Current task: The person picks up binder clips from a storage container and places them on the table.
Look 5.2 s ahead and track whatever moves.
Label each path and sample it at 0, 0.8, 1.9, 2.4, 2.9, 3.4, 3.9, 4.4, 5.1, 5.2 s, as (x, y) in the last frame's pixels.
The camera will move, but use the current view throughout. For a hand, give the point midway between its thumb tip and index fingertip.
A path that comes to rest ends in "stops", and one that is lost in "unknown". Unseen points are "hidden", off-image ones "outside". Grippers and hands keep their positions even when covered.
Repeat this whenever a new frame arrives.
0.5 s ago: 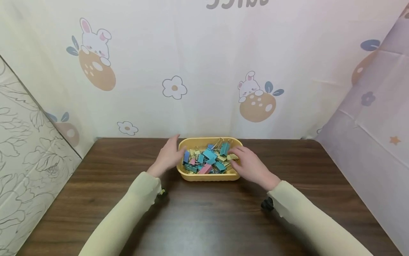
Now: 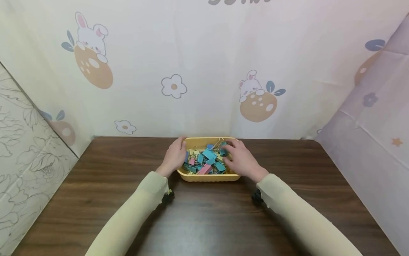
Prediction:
large teal binder clip: (223, 148) (223, 152) (262, 153) (263, 165) stops
right hand: (229, 155) (229, 156) (271, 157) (269, 170) (250, 152) (234, 157) (234, 159) (234, 162) (233, 155) (233, 156)

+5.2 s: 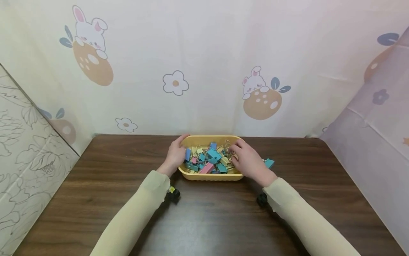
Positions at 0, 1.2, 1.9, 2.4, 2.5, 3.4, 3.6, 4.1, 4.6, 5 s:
large yellow binder clip: (234, 155) (243, 148) (280, 157) (276, 166) stops
right hand: (236, 156) (247, 146) (281, 155) (278, 160) (278, 157) (237, 166) (231, 166) (229, 166) (232, 165) (238, 164)

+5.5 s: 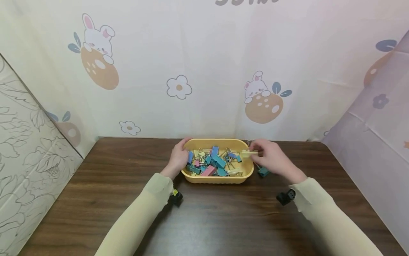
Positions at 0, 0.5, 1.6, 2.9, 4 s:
large yellow binder clip: (245, 154) (285, 153) hidden (292, 162) (292, 162)
large teal binder clip: (221, 171) (221, 171) (221, 171) (223, 170) (267, 174)
right hand: (257, 153) (293, 153) (276, 149) (235, 172) (279, 173)

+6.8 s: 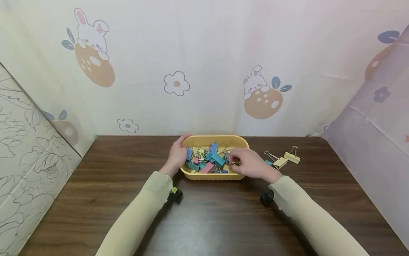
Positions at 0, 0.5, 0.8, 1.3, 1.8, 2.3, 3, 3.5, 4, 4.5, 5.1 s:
large yellow binder clip: (235, 166) (240, 164) (245, 156) (268, 152) (304, 175) stops
small teal binder clip: hidden hidden hidden hidden hidden hidden hidden hidden (227, 166) (227, 167) (240, 156)
right hand: (238, 166) (240, 158) (245, 151) (267, 146) (303, 165) (306, 168) (275, 156) (235, 162) (234, 167) (234, 165) (250, 150)

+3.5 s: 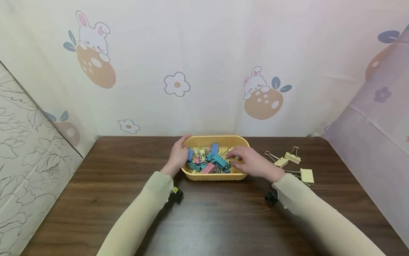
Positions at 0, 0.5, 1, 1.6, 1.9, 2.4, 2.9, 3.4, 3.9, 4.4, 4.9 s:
small teal binder clip: hidden (227, 166) (227, 168) (240, 156) (257, 162) (264, 182) stops
right hand: (236, 162) (235, 167) (234, 165) (250, 150) (267, 155) (271, 174) (272, 173) (269, 158) (247, 154) (246, 157) (246, 159)

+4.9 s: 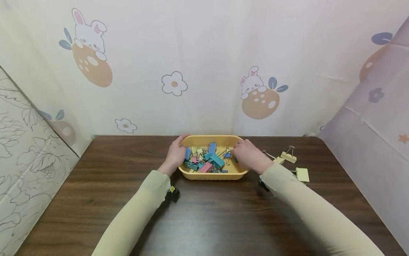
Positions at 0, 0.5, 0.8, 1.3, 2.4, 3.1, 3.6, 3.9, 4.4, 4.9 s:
small teal binder clip: (236, 159) (236, 158) (237, 156) (255, 160) (267, 175) (264, 175) hidden hidden hidden hidden
right hand: (244, 158) (241, 160) (241, 159) (262, 163) (273, 179) (258, 157) (238, 153) stops

